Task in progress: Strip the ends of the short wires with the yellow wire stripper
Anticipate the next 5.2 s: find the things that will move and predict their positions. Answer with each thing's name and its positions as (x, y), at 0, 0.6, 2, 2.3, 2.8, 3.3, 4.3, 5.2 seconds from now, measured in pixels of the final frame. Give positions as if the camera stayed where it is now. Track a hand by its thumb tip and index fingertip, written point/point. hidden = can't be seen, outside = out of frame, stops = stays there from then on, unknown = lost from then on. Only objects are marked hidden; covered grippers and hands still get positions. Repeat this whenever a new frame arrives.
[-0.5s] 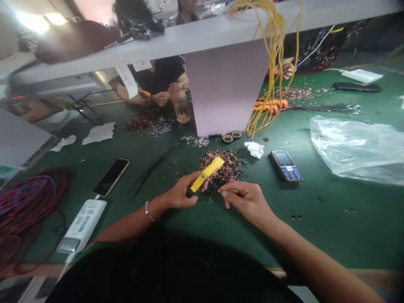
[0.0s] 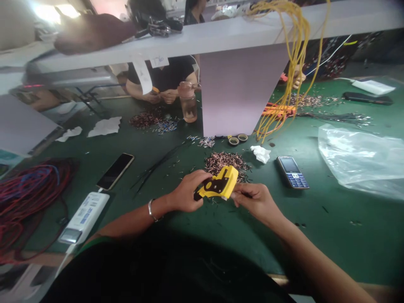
yellow and black wire stripper: (213, 186) (212, 181) (214, 183) (216, 181) (206, 171) (209, 176) stops
short black wire: (234, 193) (227, 191) (228, 191) (231, 190) (234, 178) stops
left hand: (200, 197)/(214, 178) (200, 197)/(212, 184) (205, 193)/(209, 189) (206, 192)/(206, 189) (193, 192)/(213, 189) (193, 197)/(213, 197) (198, 198)/(208, 198) (197, 199)/(210, 198)
right hand: (231, 195)/(225, 196) (230, 193)/(225, 195) (230, 193)/(226, 196) (230, 190)/(228, 194) (236, 181)/(233, 182) stops

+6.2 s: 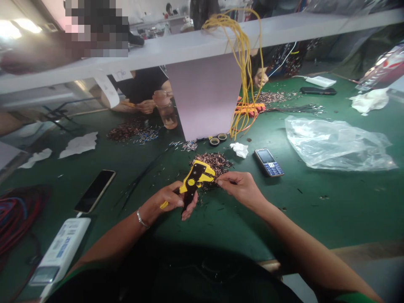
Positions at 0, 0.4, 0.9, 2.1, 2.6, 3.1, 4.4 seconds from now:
short black wire: (217, 180) (217, 180) (216, 178) (206, 187) hidden hidden (215, 170)
left hand: (182, 205)/(196, 202) (184, 205)/(195, 204) (187, 204)/(194, 202) (197, 204)/(196, 198) (202, 206)/(198, 202) (203, 213)/(202, 196) (202, 201)/(197, 197)
right hand: (219, 182)/(217, 186) (219, 182)/(216, 185) (220, 181)/(216, 183) (204, 191)/(205, 191) (182, 191)/(188, 196) (187, 189)/(191, 195) (219, 171)/(213, 171)

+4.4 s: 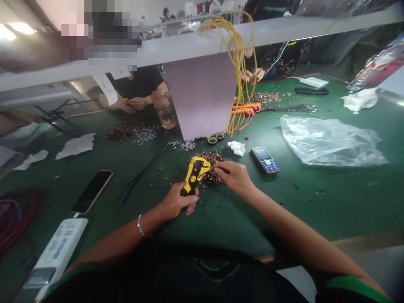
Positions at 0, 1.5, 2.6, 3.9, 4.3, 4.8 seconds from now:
yellow and black wire stripper: (193, 178) (191, 171) (186, 170) (201, 185) (195, 179) (201, 187)
short black wire: (213, 167) hidden (215, 175) (215, 188) (210, 184) (216, 189)
left hand: (200, 198)/(195, 195) (197, 192)/(195, 184) (187, 197)/(197, 181) (192, 199)/(199, 180) (197, 203)/(202, 190) (194, 199)/(200, 180)
right hand: (217, 169)/(211, 169) (206, 188)/(204, 192) (217, 175)/(213, 178) (208, 186)/(211, 194) (209, 184)/(210, 191) (211, 189)/(214, 196)

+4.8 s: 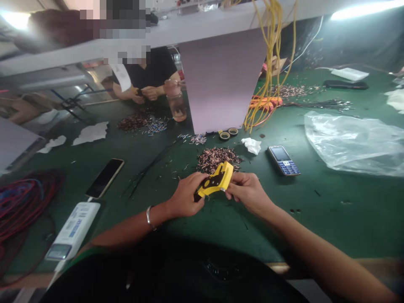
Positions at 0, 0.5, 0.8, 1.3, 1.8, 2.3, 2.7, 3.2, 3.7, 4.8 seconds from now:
yellow and black wire stripper: (211, 183) (212, 183) (211, 183) (211, 181) (211, 182) (204, 170) (199, 166) (197, 166) (196, 169) (201, 174)
short black wire: (228, 188) (228, 188) (226, 186) (223, 184) (222, 185) (221, 180) (214, 184) (215, 185) (233, 173) (230, 170)
left hand: (203, 195)/(211, 176) (202, 196)/(210, 179) (202, 195)/(209, 182) (202, 193)/(207, 185) (204, 193)/(204, 191) (202, 194)/(207, 184) (190, 190)/(211, 182) (188, 192)/(207, 185) (187, 195)/(208, 183) (192, 202)/(209, 192)
right hand: (223, 187)/(225, 194) (223, 188)/(226, 195) (222, 187)/(227, 195) (221, 186)/(228, 195) (220, 186)/(225, 194) (219, 181)/(220, 186) (215, 186)/(215, 193) (216, 188)/(216, 191) (232, 175)/(231, 176) (231, 172)/(229, 173)

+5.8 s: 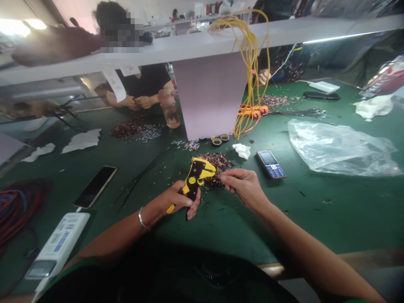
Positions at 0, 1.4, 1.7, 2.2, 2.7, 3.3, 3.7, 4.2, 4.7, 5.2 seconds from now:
yellow and black wire stripper: (193, 180) (184, 165) (183, 166) (186, 166) (189, 171) (193, 178) (198, 184) (206, 189) stops
short black wire: (220, 176) (217, 180) (212, 186) (217, 182) (225, 176) (217, 182) (214, 184) (220, 196) (217, 194) (214, 193)
left hand: (193, 205)/(198, 201) (183, 189)/(196, 177) (185, 188)/(196, 174) (184, 190)/(196, 177) (185, 194)/(199, 180) (188, 205)/(204, 187) (193, 210)/(207, 194) (195, 204)/(203, 185) (195, 202)/(203, 188) (194, 200)/(200, 191)
right hand: (220, 177)/(220, 178) (218, 180)/(219, 185) (214, 187)/(212, 192) (216, 182)/(216, 186) (224, 175)/(223, 180) (219, 183)/(214, 186) (216, 187)/(211, 189) (212, 193)/(213, 196) (211, 194)/(213, 198) (209, 194)/(213, 200)

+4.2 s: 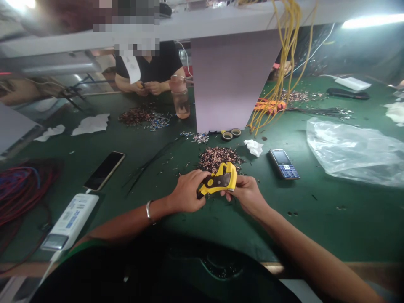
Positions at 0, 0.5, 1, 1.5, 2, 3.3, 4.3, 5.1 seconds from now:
yellow and black wire stripper: (215, 183) (214, 181) (212, 181) (212, 181) (210, 175) (209, 170) (204, 169) (204, 173)
short black wire: (230, 191) (227, 189) (223, 187) (223, 187) (220, 182) (229, 169) (231, 175) (235, 171)
left hand: (202, 197)/(212, 178) (202, 194)/(211, 181) (201, 192)/(208, 184) (202, 192)/(203, 190) (208, 197)/(209, 187) (206, 203)/(216, 183) (188, 199)/(216, 183) (190, 205)/(216, 188)
right hand: (221, 188)/(222, 190) (221, 188)/(222, 192) (219, 188)/(222, 194) (218, 189)/(223, 195) (219, 183)/(218, 185) (229, 171)/(227, 171) (235, 179)/(226, 177) (241, 176)/(232, 172)

